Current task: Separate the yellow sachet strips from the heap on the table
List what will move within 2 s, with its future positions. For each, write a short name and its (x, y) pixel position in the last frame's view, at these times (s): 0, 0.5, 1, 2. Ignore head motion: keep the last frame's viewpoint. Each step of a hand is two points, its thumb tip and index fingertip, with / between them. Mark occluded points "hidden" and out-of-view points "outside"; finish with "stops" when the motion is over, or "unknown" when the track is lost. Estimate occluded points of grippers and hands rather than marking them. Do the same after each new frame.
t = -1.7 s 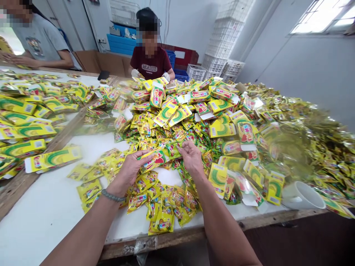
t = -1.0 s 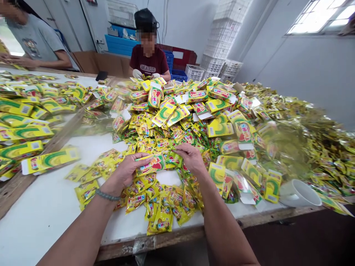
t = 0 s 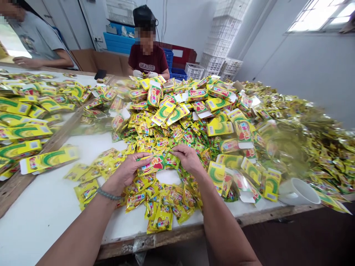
small green sachet: (171, 160) (172, 163) (168, 152) hidden
right hand: (173, 152)/(171, 154) (170, 154)/(167, 158) (173, 146)/(171, 148) (166, 154)/(162, 153)

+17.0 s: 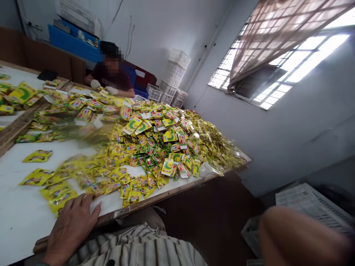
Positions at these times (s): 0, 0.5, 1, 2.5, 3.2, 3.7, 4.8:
yellow and green carton: (167, 167) (165, 166) (141, 155) (121, 158) (126, 163) hidden (125, 162)
small green sachet: hidden hidden hidden (146, 142) (140, 146) hidden hidden

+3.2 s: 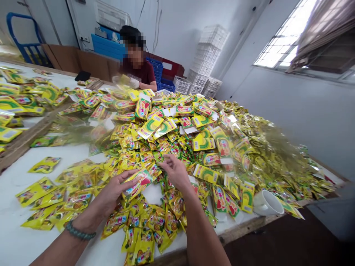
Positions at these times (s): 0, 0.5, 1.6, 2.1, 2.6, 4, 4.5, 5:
yellow and green carton: (139, 183) hidden (137, 181) (133, 184) (89, 164) hidden hidden hidden
yellow and green carton: (194, 194) (194, 194) (194, 194) (194, 194) (194, 194) (194, 194) (194, 194) (168, 171)
small green sachets bunch: hidden hidden hidden hidden (146, 179) (143, 169) (196, 154) (200, 152)
right hand: (160, 164)/(162, 157) (166, 159)/(170, 163) (151, 169)/(147, 170) (150, 169)/(151, 158) (150, 174)/(148, 170) (144, 169)/(152, 172) (191, 150)/(203, 142) (198, 149)/(201, 145)

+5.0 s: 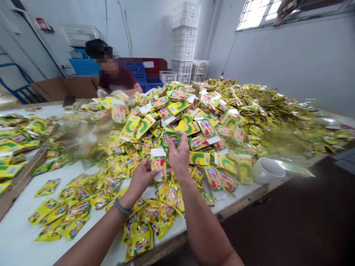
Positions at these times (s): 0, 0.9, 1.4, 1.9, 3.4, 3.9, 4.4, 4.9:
yellow and green carton: (159, 166) (126, 183) (128, 183) (128, 185) hidden hidden hidden hidden
small green sachets bunch: (172, 138) (142, 169) (140, 167) (139, 166) hidden hidden hidden hidden
left hand: (162, 169)/(156, 167) (124, 179)/(127, 177) (130, 181)/(132, 174) (130, 182)/(131, 172) (33, 157)/(28, 155) (120, 156)/(111, 153) (115, 167)/(112, 170) (98, 174)/(97, 173)
right hand: (168, 136)/(173, 132) (138, 170)/(137, 166) (135, 168)/(135, 159) (133, 168)/(137, 159) (141, 175)/(142, 168) (145, 189)/(142, 178) (152, 156)/(151, 155) (142, 166)/(142, 159)

